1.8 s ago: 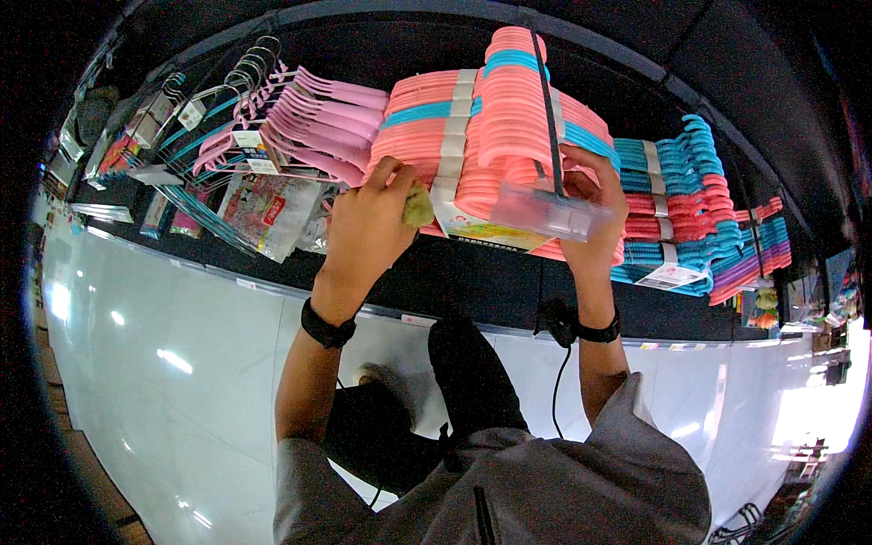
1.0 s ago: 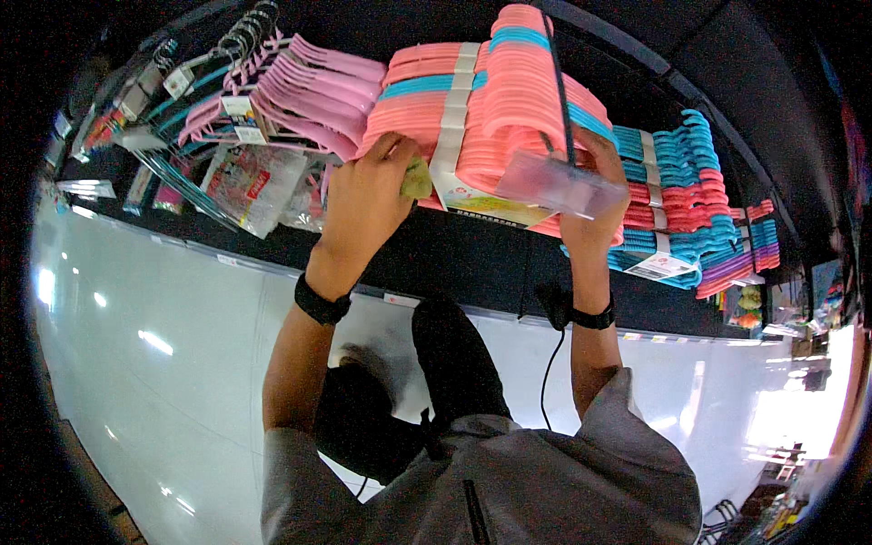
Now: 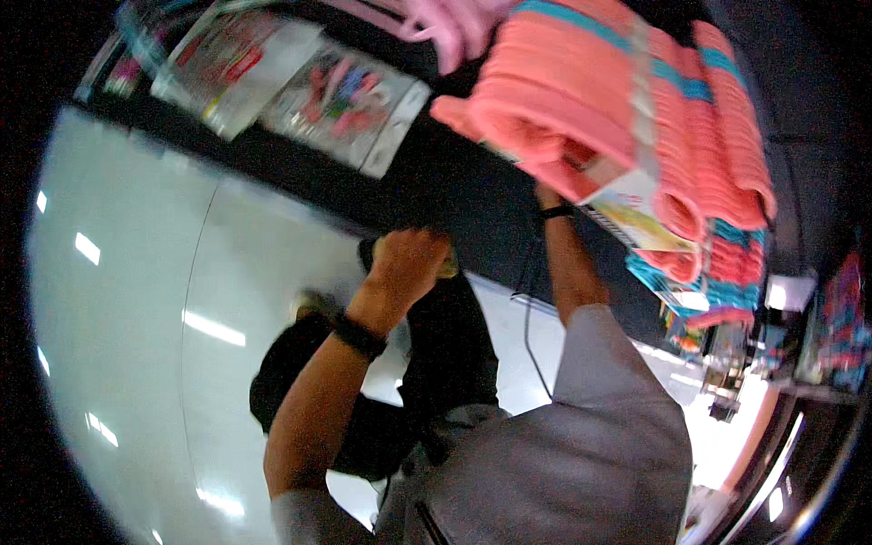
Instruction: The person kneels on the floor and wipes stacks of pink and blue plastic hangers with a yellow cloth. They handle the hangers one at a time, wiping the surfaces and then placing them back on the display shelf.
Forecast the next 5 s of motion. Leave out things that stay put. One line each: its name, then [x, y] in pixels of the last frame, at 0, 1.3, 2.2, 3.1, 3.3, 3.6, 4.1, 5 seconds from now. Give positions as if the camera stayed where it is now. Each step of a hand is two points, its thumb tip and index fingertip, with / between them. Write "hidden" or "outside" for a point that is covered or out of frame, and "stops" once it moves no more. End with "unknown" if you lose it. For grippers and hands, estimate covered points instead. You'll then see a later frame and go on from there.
yellow cloth: [447, 262] [557, 333] [696, 309] [574, 250] [582, 237] [606, 214] [598, 193] [450, 273]
bundle of pink hangers: hidden [604, 289] [702, 295] [627, 247] [627, 241] [652, 235] [644, 224] [644, 243]
left hand: [431, 261]/[433, 256] [525, 312]/[589, 257] [694, 312]/[696, 283] [567, 253]/[589, 207] [577, 241]/[602, 196] [591, 224]/[630, 172] [584, 190]/[619, 156] [436, 270]/[431, 258]
right hand: [530, 164]/[547, 153] [646, 342]/[682, 312] [770, 313]/[777, 272] [693, 262]/[705, 230] [690, 257]/[707, 222] [723, 255]/[738, 220] [709, 250]/[735, 222] [444, 359]/[438, 321]

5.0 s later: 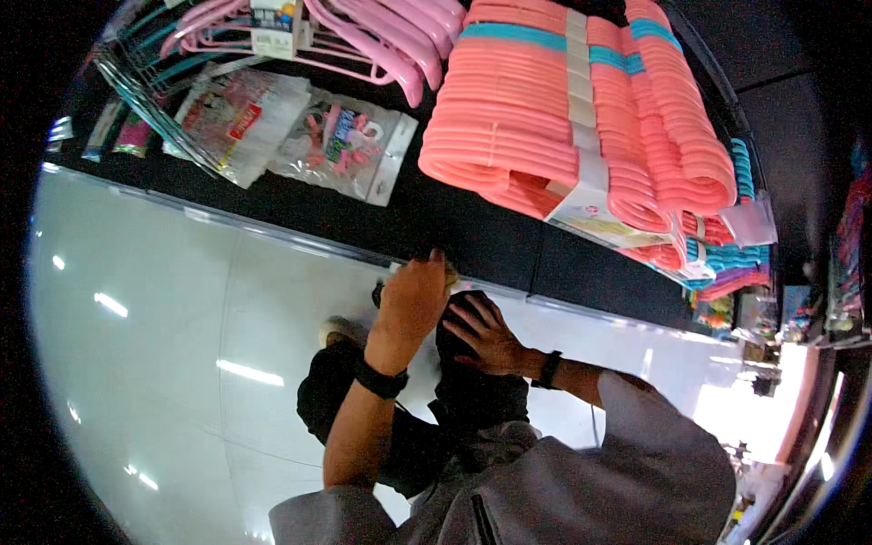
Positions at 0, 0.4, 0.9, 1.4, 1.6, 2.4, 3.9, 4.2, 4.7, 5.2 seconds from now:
yellow cloth: [448, 277] [372, 321] [474, 443] [604, 472] [632, 430] [707, 295] [683, 378] [674, 368] [650, 339] [609, 305]
bundle of blue hangers: [708, 266] [708, 266] [708, 266] [708, 266] [708, 266] [719, 268] [670, 330] [659, 324] [649, 314] [616, 285]
left hand: [434, 276]/[430, 267] [383, 329]/[384, 313] [484, 462]/[475, 444] [609, 472]/[600, 464] [638, 424]/[629, 425] [703, 298]/[713, 254] [689, 355]/[675, 333] [673, 333]/[667, 339] [661, 310]/[651, 304] [627, 282]/[618, 276]
right hand: [459, 359]/[447, 324] [484, 463]/[466, 445] [524, 539]/[512, 525] [609, 487]/[604, 454] [632, 444]/[630, 426] [719, 275]/[726, 256] [666, 344]/[675, 324] [654, 343]/[661, 319] [648, 313]/[652, 293] [620, 296]/[627, 272]

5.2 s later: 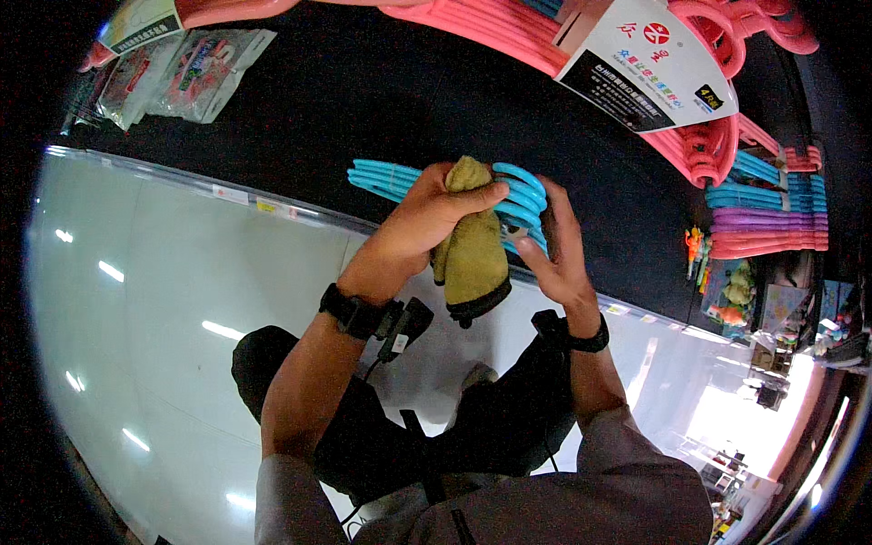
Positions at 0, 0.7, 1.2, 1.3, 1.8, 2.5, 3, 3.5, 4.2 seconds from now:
yellow cloth: [471, 245] [409, 245] [428, 228] [418, 226] [406, 247] [424, 265] [419, 270] [417, 280] [426, 280]
bundle of blue hangers: [484, 199] [480, 197] [445, 214] [437, 205] [427, 199] [440, 181] [432, 189] [438, 207] [425, 207]
left hand: [510, 192]/[502, 186] [450, 212]/[449, 157] [439, 217]/[439, 183] [430, 213]/[428, 178] [423, 205]/[422, 173] [444, 233]/[437, 213] [437, 247]/[440, 227] [433, 262]/[437, 240] [445, 262]/[444, 244]
right hand: [515, 234]/[534, 184] [517, 199]/[525, 186] [520, 236]/[518, 191] [522, 222]/[518, 188] [458, 235]/[456, 221] [464, 235]/[471, 222] [483, 218]/[461, 219] [467, 227]/[453, 233] [477, 214]/[459, 224]

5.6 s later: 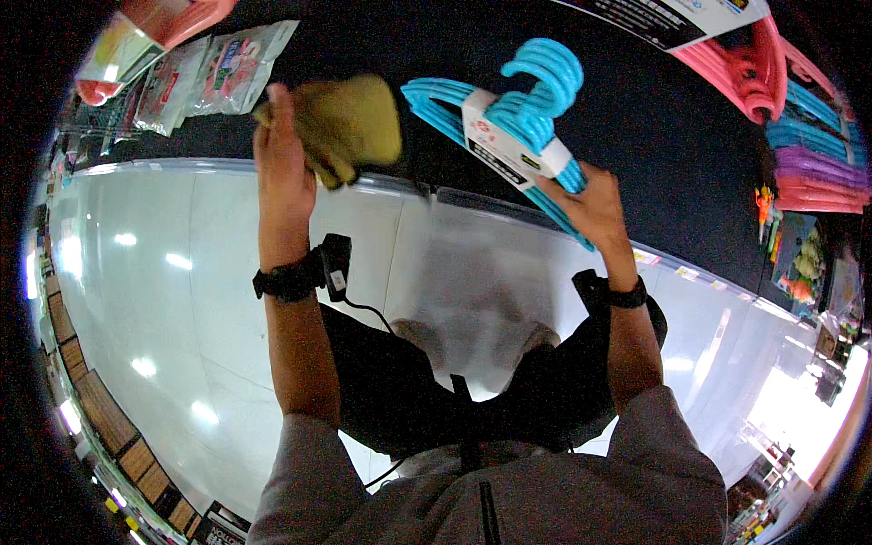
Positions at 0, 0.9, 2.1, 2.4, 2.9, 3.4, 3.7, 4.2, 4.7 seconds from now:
yellow cloth: [341, 125] [404, 111] [401, 157] [415, 179] [420, 163] [389, 145] [357, 123] [328, 128] [345, 144]
bundle of blue hangers: [507, 139] [499, 151] [490, 182] [490, 183] [502, 189] [517, 172] [518, 169] [489, 135] [458, 152]
left hand: [304, 92]/[339, 90] [439, 149]/[449, 105] [387, 111]/[393, 135] [426, 138]/[426, 133] [418, 137]/[422, 137] [366, 110]/[376, 122] [318, 103]/[335, 97] [291, 114]/[323, 90] [315, 123]/[358, 93]
right hand: [538, 183]/[556, 177] [528, 198]/[556, 189] [539, 217]/[561, 195] [552, 207]/[569, 186] [559, 206]/[575, 191] [567, 206]/[567, 174] [559, 206]/[564, 179] [535, 188]/[537, 177] [490, 201]/[491, 188]

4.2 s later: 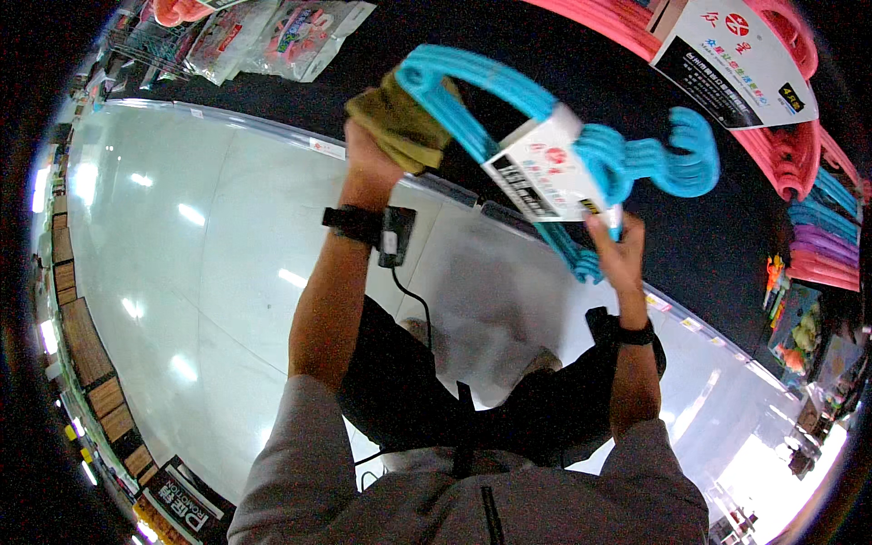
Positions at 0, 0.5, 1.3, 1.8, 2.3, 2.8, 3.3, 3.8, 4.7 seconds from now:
yellow cloth: [399, 120] [417, 140] [444, 185] [456, 184] [504, 250] [495, 231] [457, 203] [386, 239] [368, 249]
bundle of blue hangers: [548, 163] [520, 173] [509, 156] [519, 161] [555, 152] [552, 152] [550, 176] [547, 246] [538, 293]
left hand: [365, 97]/[402, 83] [393, 112]/[438, 95] [447, 155]/[481, 143] [438, 134]/[492, 139] [482, 193]/[519, 209] [459, 183]/[500, 189] [411, 180]/[451, 168] [304, 235]/[371, 191] [315, 221]/[349, 196]
right hand: [580, 221]/[582, 211] [541, 225]/[542, 213] [545, 213]/[542, 225] [545, 213]/[540, 234] [586, 193]/[559, 207] [588, 193]/[571, 230] [590, 218]/[585, 252] [599, 301]/[601, 288] [608, 374]/[604, 336]

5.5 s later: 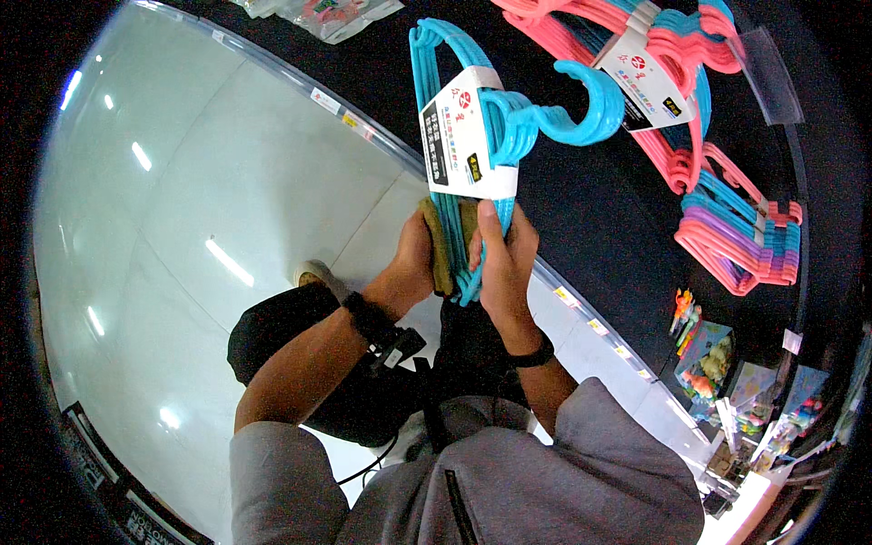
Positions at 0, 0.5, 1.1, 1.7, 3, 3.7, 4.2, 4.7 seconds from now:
yellow cloth: [444, 243] [410, 256] [397, 251] [491, 242] [473, 242] [492, 250] [492, 258] [373, 148]
bundle of blue hangers: [470, 139] [514, 155] [539, 275] [545, 256] [537, 256] [531, 248] [522, 250] [551, 246]
left hand: [428, 196]/[475, 207] [413, 216]/[428, 229] [421, 206]/[407, 226] [496, 248]/[495, 202] [481, 226]/[480, 216] [497, 256]/[486, 228] [500, 250]/[487, 228] [353, 108]/[393, 119]
right hand: [487, 203]/[476, 219] [525, 232]/[530, 225] [551, 284]/[550, 254] [548, 283]/[553, 256] [560, 282]/[565, 240] [520, 281]/[531, 239] [519, 274]/[526, 224] [560, 269]/[575, 226]

